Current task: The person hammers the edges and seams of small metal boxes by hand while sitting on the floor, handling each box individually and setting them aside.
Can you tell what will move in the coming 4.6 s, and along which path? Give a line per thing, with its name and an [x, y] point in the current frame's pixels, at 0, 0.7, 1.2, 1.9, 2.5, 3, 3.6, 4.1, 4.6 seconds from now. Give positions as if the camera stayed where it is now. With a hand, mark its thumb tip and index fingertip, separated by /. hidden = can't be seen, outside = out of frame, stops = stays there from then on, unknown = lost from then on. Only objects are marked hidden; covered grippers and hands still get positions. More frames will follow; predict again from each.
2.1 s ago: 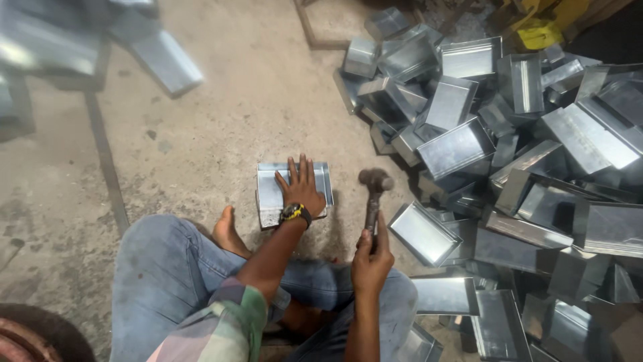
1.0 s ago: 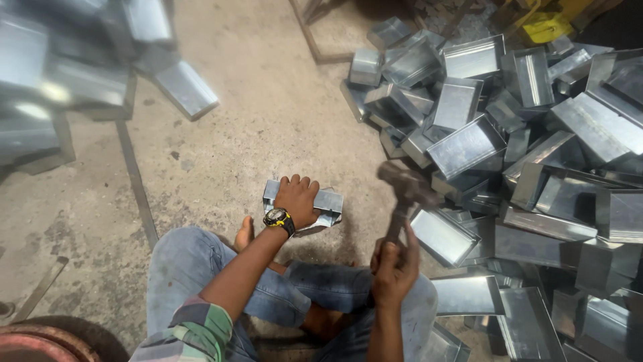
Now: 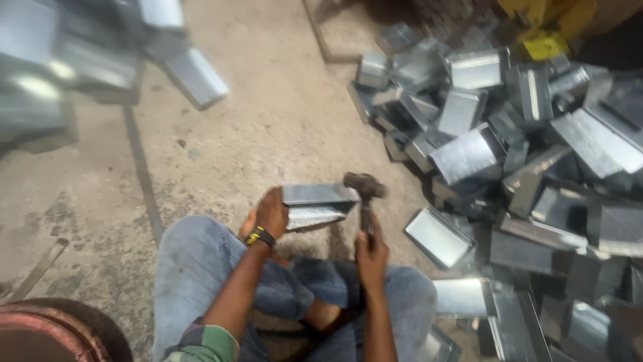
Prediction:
ball-peen hammer: [366, 209] [327, 212] [423, 205] [363, 208] [357, 212] [371, 213] [357, 208] [372, 220] [365, 208]
small sheet-metal box: [318, 201] [323, 198] [315, 202] [318, 198] [326, 194] [328, 198] [302, 201] [301, 205] [327, 197]
left hand: [282, 205]/[280, 184] [290, 207]/[283, 191] [320, 189]/[322, 185] [318, 188]/[323, 179] [303, 202]/[301, 187] [305, 199]/[303, 186] [310, 200]/[311, 194] [307, 202]/[308, 195] [302, 204]/[299, 191]
right hand: [363, 233]/[376, 212] [332, 230]/[343, 209] [398, 235]/[426, 210] [361, 235]/[371, 207] [357, 240]/[369, 214] [363, 243]/[378, 219] [360, 235]/[371, 216] [361, 246]/[375, 225] [363, 249]/[374, 220]

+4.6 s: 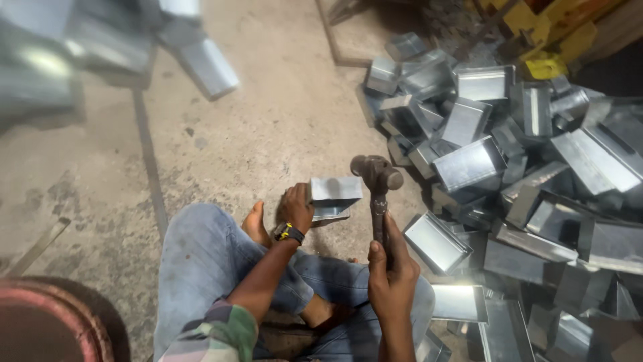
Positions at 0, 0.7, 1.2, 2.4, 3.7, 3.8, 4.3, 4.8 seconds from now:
ball-peen hammer: [379, 206] [355, 207] [407, 217] [388, 210] [358, 227] [370, 225] [381, 232] [348, 228]
small sheet-metal box: [335, 195] [330, 193] [315, 195] [300, 190] [314, 203] [317, 199] [333, 195] [334, 198]
left hand: [309, 201]/[308, 187] [304, 200]/[304, 186] [289, 192]/[293, 178] [302, 191]/[308, 180] [320, 195]/[323, 187] [316, 197]/[320, 184] [300, 209]/[291, 191] [301, 211]/[292, 194]
right hand: [374, 245]/[387, 217] [353, 240]/[364, 219] [391, 245]/[408, 225] [387, 239]/[399, 217] [356, 248]/[367, 233] [361, 248]/[370, 235] [364, 257]/[379, 236] [333, 250]/[345, 234]

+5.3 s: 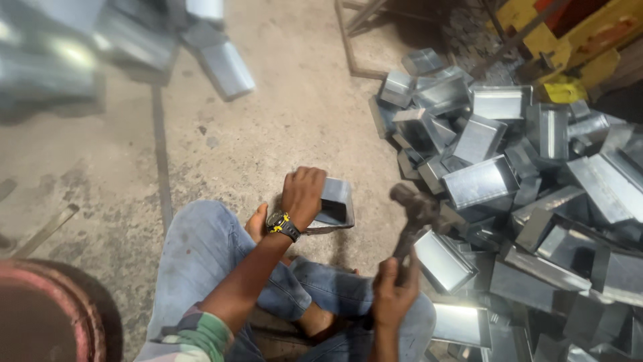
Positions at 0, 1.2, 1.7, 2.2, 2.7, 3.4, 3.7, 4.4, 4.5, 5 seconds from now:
ball-peen hammer: [409, 233] [389, 233] [394, 239] [390, 241] [368, 257] [337, 242] [338, 235] [361, 248] [367, 245] [400, 233]
small sheet-metal box: [444, 261] [444, 261] [444, 261] [444, 261] [444, 261] [444, 261] [416, 249] [338, 199] [337, 199] [337, 191]
rectangular steel anvil block: [320, 214] [320, 214] [320, 214] [320, 214] [333, 208] [333, 214] stops
left hand: [315, 193]/[320, 179] [319, 200]/[323, 190] [302, 186]/[303, 188] [211, 76]/[220, 83] [297, 188]/[289, 186] [404, 268]/[423, 249] [378, 256]/[377, 253] [317, 220]/[312, 209] [332, 209]/[323, 189] [338, 193]/[330, 167]
right hand: [390, 257]/[410, 240] [381, 247]/[395, 233] [386, 244]/[395, 236] [379, 242]/[391, 235] [360, 259]/[371, 251] [322, 274]/[328, 270] [321, 266]/[329, 264] [358, 252]/[364, 245] [363, 250]/[372, 241] [386, 256]/[402, 241]

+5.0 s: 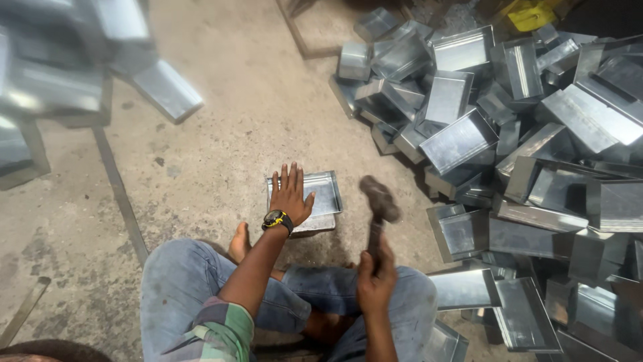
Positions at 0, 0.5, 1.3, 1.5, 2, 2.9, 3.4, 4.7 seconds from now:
ball-peen hammer: [376, 226] [352, 223] [366, 230] [376, 232] [368, 219] [363, 223] [438, 232] [340, 226]
small sheet-metal box: [304, 195] [301, 197] [297, 195] [303, 194] [301, 214] [304, 221] [301, 208] [320, 204]
left hand: [311, 192]/[297, 167] [309, 195]/[297, 169] [314, 202]/[302, 168] [316, 201]/[310, 169] [312, 223]/[312, 185] [304, 200]/[299, 197] [302, 209]/[306, 194] [296, 217]/[285, 195]
right hand: [365, 253]/[379, 234] [350, 250]/[360, 232] [361, 257]/[374, 237] [362, 259]/[380, 241] [359, 248]/[373, 228] [356, 247]/[367, 230] [406, 259]/[432, 237] [334, 248]/[346, 231]

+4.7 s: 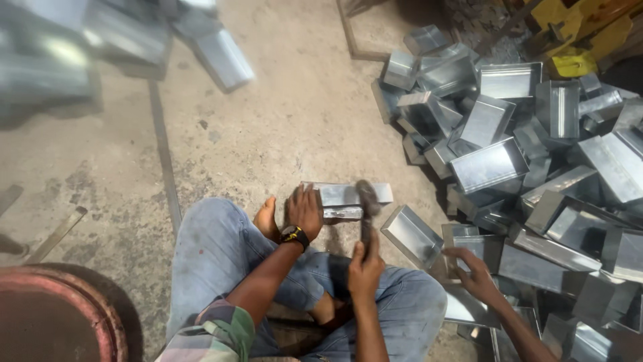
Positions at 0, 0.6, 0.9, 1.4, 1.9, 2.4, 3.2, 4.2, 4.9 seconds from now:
ball-peen hammer: [367, 221] [413, 214] [352, 205] [447, 206] [385, 210] [394, 206] [432, 225] [388, 221] [463, 223]
small sheet-metal box: [352, 197] [359, 203] [359, 199] [345, 194] [339, 190] [347, 189] [320, 201] [326, 187] [341, 188]
left hand: [318, 208]/[313, 186] [319, 209]/[316, 189] [320, 207]/[316, 186] [342, 183]/[344, 177] [322, 183]/[329, 162] [323, 200]/[318, 183] [325, 193]/[328, 184] [299, 185]/[303, 161] [337, 183]/[341, 173]
right hand: [359, 240]/[371, 227] [380, 230]/[388, 211] [354, 231]/[362, 215] [420, 236]/[445, 212] [383, 238]/[395, 217] [377, 241]/[398, 217] [411, 253]/[439, 229] [383, 241]/[395, 224] [428, 243]/[450, 225]

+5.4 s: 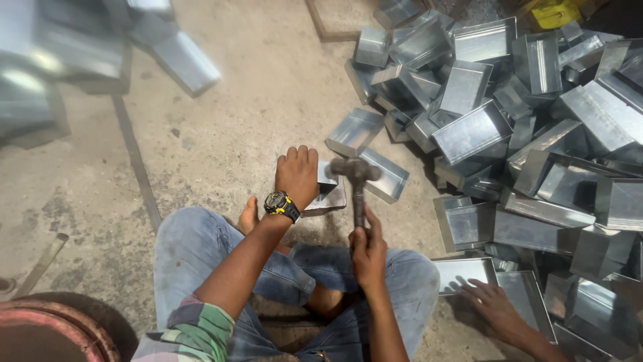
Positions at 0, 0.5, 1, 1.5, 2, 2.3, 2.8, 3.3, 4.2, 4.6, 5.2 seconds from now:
ball-peen hammer: [358, 198] [368, 196] [349, 200] [319, 213] [325, 209] [295, 208] [359, 208] [391, 231] [341, 241] [341, 239] [348, 241]
small sheet-metal box: [316, 178] [317, 177] [331, 193] [337, 189] [314, 204] [321, 207] [320, 201] hidden hidden hidden hidden
small sheet-metal box: [355, 133] [355, 133] [355, 133] [355, 133] [355, 133] [355, 133] [355, 133] [355, 133] [355, 133] [338, 143] [312, 193]
left hand: [310, 175]/[311, 165] [309, 174]/[310, 162] [296, 200]/[291, 189] [297, 198]/[291, 187] [288, 206]/[286, 214] [289, 208]/[288, 216] [294, 205]/[289, 206] [126, 29]/[106, 54] [364, 181]/[355, 149] [333, 155]/[327, 152] [319, 200]/[306, 170]
right hand: [359, 230]/[368, 205] [362, 230]/[374, 206] [346, 242]/[358, 212] [329, 242]/[331, 219] [329, 244]/[336, 222] [308, 233]/[310, 212] [359, 234]/[366, 218] [383, 236]/[389, 232] [332, 256]/[342, 244] [331, 249]/[343, 237] [339, 247]/[354, 237]

